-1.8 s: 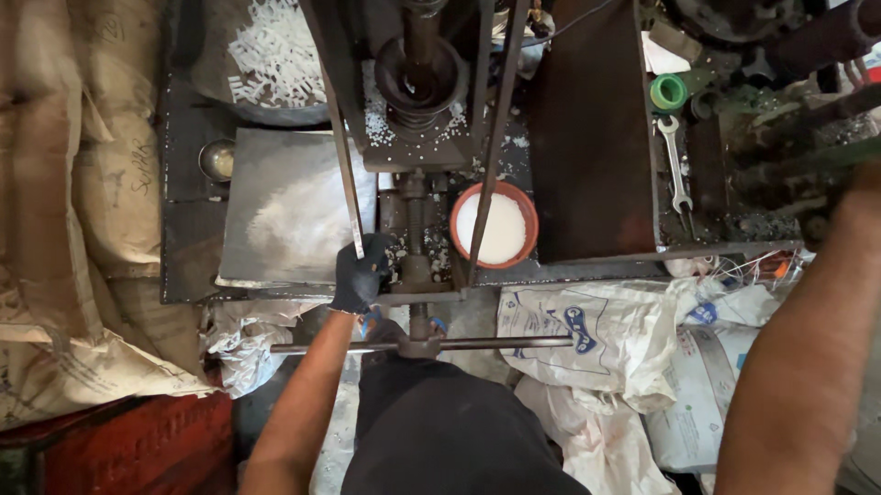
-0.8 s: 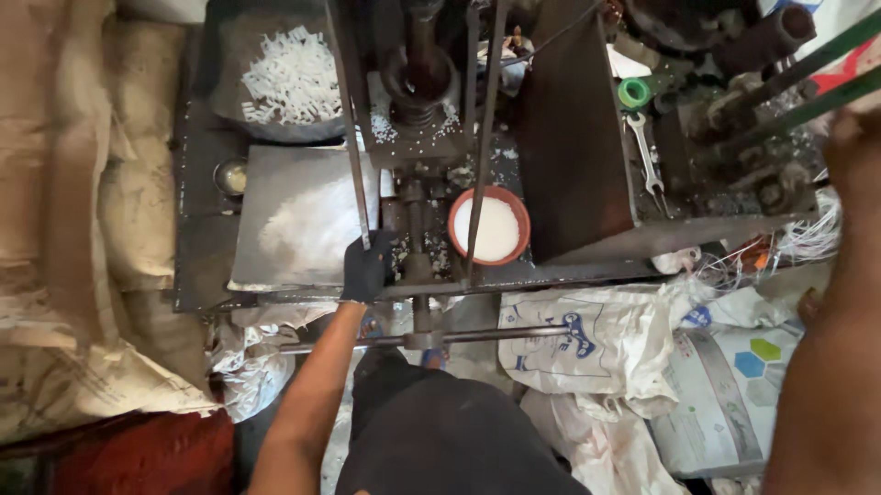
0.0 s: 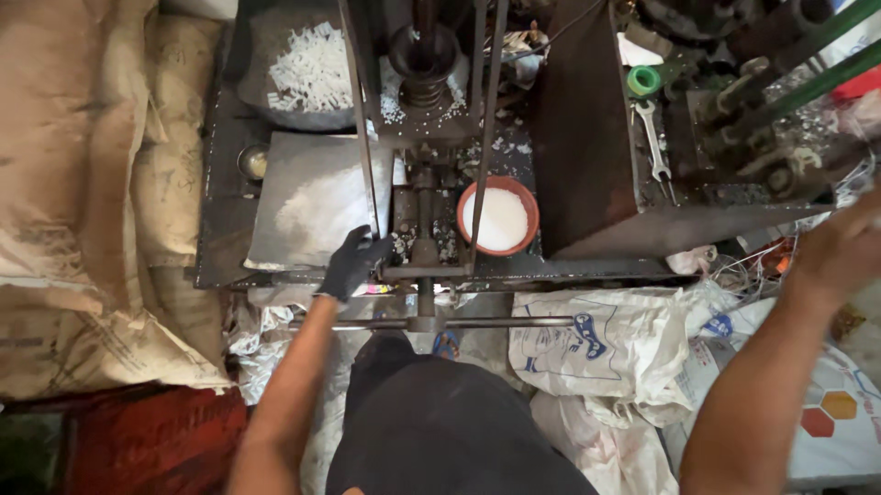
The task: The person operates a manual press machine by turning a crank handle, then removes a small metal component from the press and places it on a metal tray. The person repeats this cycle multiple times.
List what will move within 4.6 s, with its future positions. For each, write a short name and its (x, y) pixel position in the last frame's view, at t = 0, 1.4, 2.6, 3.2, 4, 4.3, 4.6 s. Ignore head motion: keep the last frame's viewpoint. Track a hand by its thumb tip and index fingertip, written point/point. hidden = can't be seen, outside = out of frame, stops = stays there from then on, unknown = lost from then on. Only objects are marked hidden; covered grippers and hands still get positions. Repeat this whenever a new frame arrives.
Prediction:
steel T-bar crank handle: (425, 325) (435, 319) (425, 301) stops
metal mold half with guide pins: hidden hidden hidden (375, 142) (308, 164) stops
flat metal mold half: hidden hidden hidden (376, 145) (314, 168) (316, 189) (327, 192)
left hand: (387, 244)/(376, 232) (361, 312)/(364, 309) (410, 170)/(410, 152) (371, 155)/(359, 129) (265, 217)/(269, 213) (277, 230)/(280, 213) (326, 204)/(327, 190)
right hand: (850, 218)/(857, 199) (330, 297)/(332, 306) (459, 157)/(456, 153) (462, 167)/(463, 160) (293, 183)/(334, 145) (300, 205)/(337, 165) (317, 211)/(329, 197)

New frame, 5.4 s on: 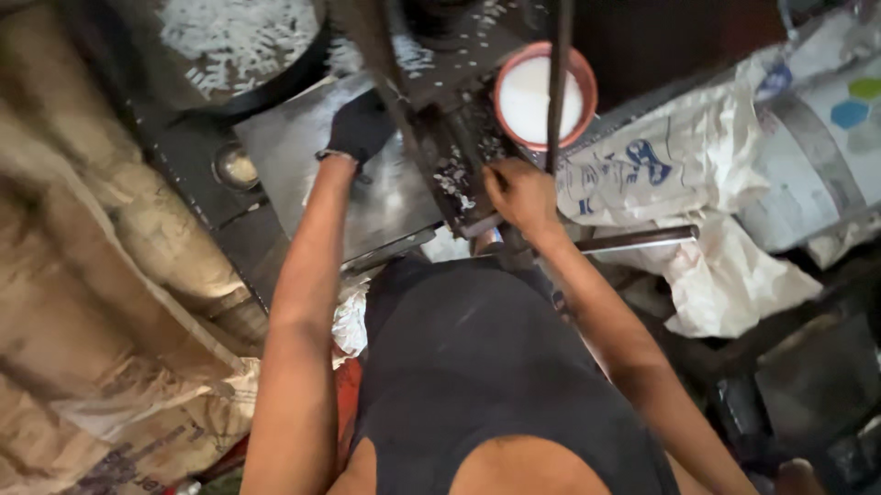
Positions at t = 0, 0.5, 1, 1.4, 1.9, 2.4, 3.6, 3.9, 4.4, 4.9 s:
metal mold half with guide pins: (329, 187) (332, 194) (363, 186) (402, 184) (407, 187) (397, 183) (317, 165) (311, 165) (319, 160) (323, 186)
left hand: (393, 109)/(383, 105) (361, 218)/(312, 167) (344, 171)/(357, 153) (421, 214)/(394, 145) (411, 211)/(394, 158) (401, 213)/(387, 156) (313, 172)/(303, 156) (297, 164)/(301, 161) (303, 166)/(305, 161) (350, 228)/(299, 200)
right hand: (487, 168)/(490, 163) (488, 162)/(492, 160) (492, 163)/(496, 161) (501, 166)/(506, 164) (492, 167)/(496, 164) (491, 169)/(496, 164) (379, 192)/(377, 198) (378, 190)/(374, 194) (392, 193)/(391, 202) (297, 92)/(289, 77)

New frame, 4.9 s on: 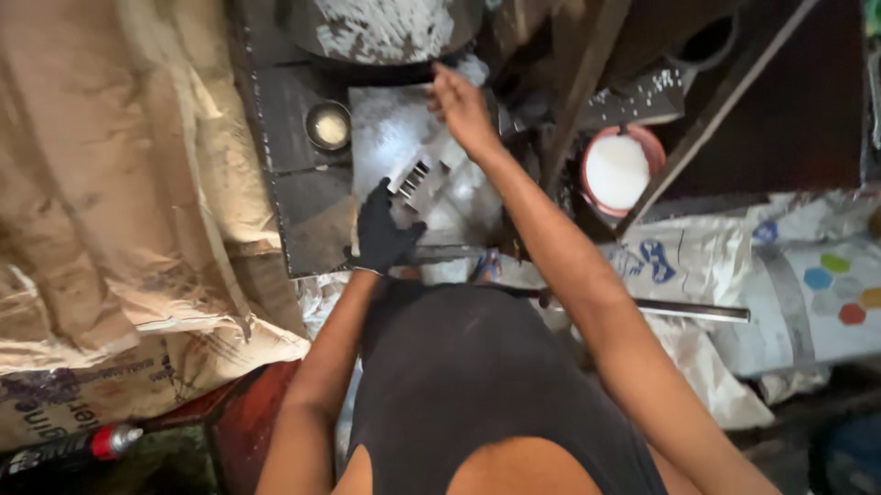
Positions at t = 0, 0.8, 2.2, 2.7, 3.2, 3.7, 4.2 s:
metal mold half with guide pins: (407, 177) (410, 176) (409, 178) (426, 172) (503, 118) (525, 114) hidden
flat metal mold half: (431, 188) hidden (444, 206) (437, 181) (513, 127) (537, 112) hidden
left hand: (420, 224)/(384, 181) (429, 220)/(417, 216) (398, 206)/(385, 189) (440, 200)/(410, 166) (504, 149)/(489, 106) (529, 133)/(516, 108) (529, 127)/(526, 114)
right hand: (438, 89)/(432, 75) (461, 224)/(459, 213) (442, 201)/(460, 175) (471, 213)/(470, 199) (581, 203)/(585, 199) (581, 200)/(582, 207) (581, 194)/(583, 201)

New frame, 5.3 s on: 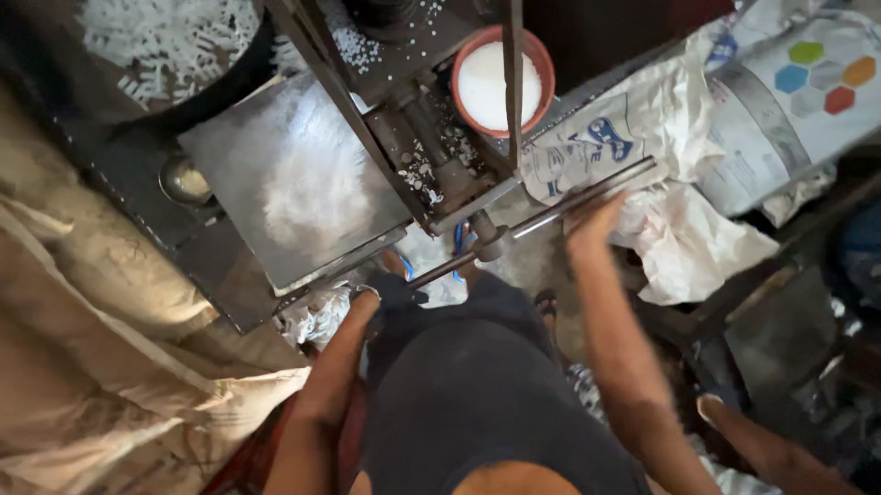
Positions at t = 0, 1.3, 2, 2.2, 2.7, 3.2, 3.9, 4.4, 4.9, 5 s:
steel T-bar crank handle: (491, 243) (517, 239) stops
left hand: (416, 295)/(406, 286) (451, 151)/(453, 141) (430, 163)/(445, 165) (432, 167)/(443, 167) (439, 166)/(447, 165) (436, 162)/(447, 164) (433, 168)/(442, 169) (423, 173)/(432, 174) stops
right hand: (629, 191)/(597, 173) outside outside outside outside outside outside outside outside outside

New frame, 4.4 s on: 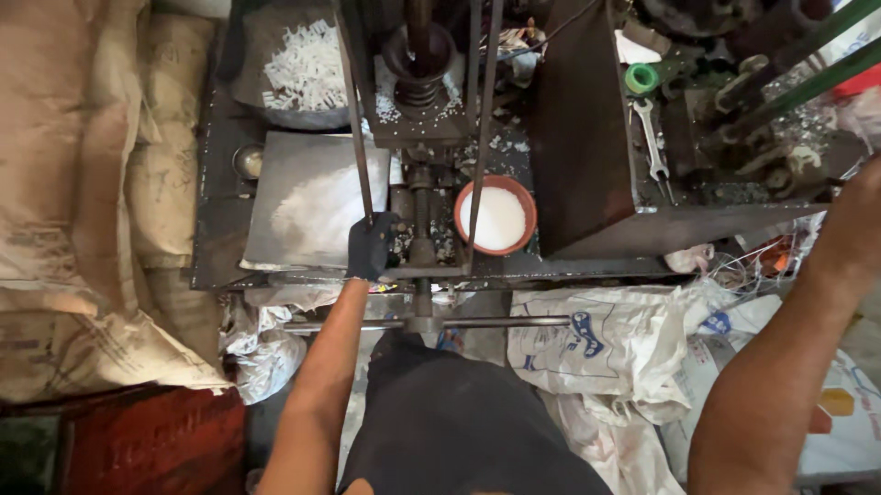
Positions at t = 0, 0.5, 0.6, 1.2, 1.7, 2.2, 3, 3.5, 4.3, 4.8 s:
right hand: (880, 176)/(873, 178) (841, 189)/(838, 189) (836, 193)/(834, 192) (598, 215)/(603, 210) (494, 217)/(495, 212) (534, 180)/(537, 197) outside outside (538, 208)/(528, 191) (528, 235)/(523, 223)

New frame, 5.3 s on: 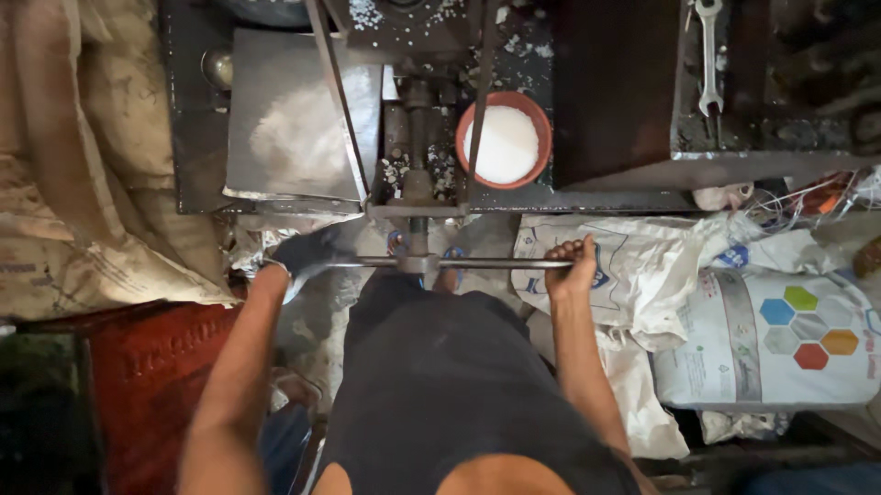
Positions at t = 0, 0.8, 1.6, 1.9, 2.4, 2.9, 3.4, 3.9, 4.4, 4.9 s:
metal mold half with guide pins: hidden hidden hidden hidden hidden (334, 56) (272, 84) (254, 71) (237, 72) (237, 72)
flat metal mold half: hidden hidden hidden hidden hidden (337, 68) (280, 97) (262, 85) (251, 88) (263, 111)
left hand: (342, 251)/(347, 236) (320, 242)/(314, 238) (267, 168)/(281, 165) (291, 152)/(298, 137) (399, 94)/(388, 71) (336, 84)/(308, 44) (283, 114)/(251, 77) (268, 98)/(241, 62) (224, 97)/(227, 93) (221, 151)/(226, 133)
right hand: (594, 235)/(579, 251) (599, 242)/(578, 258) (270, 226)/(285, 228) (286, 170)/(292, 180) (455, 80)/(448, 82) (433, 70)/(439, 67) (418, 75)/(425, 73) (502, 93)/(502, 98) (271, 128)/(290, 107) (253, 133)/(295, 84)

